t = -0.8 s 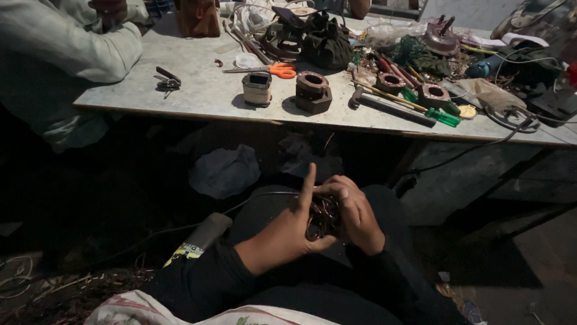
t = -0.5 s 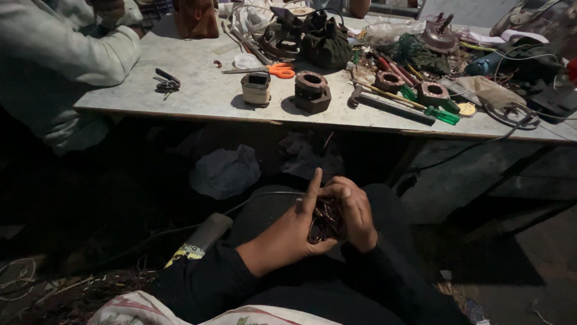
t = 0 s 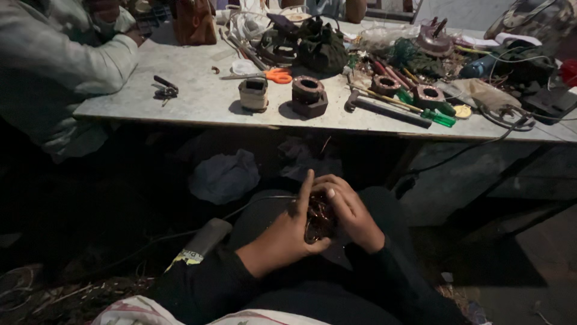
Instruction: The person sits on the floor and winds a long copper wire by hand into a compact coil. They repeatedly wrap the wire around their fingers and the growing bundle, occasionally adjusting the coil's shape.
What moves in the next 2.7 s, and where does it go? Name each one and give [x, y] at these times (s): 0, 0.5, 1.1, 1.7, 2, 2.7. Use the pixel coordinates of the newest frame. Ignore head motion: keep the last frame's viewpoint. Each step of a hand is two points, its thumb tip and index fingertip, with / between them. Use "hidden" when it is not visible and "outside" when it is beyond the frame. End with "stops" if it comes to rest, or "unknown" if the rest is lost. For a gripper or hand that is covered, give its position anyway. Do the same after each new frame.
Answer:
left hand: [329, 243]/[306, 170] [327, 242]/[296, 170] [330, 249]/[337, 220] [331, 248]/[321, 191] [327, 247]/[321, 190] [330, 255]/[314, 189]
right hand: [330, 190]/[314, 190] [336, 193]/[315, 194] [321, 213]/[311, 210] [344, 210]/[320, 188] [352, 209]/[319, 182] [328, 201]/[324, 198]

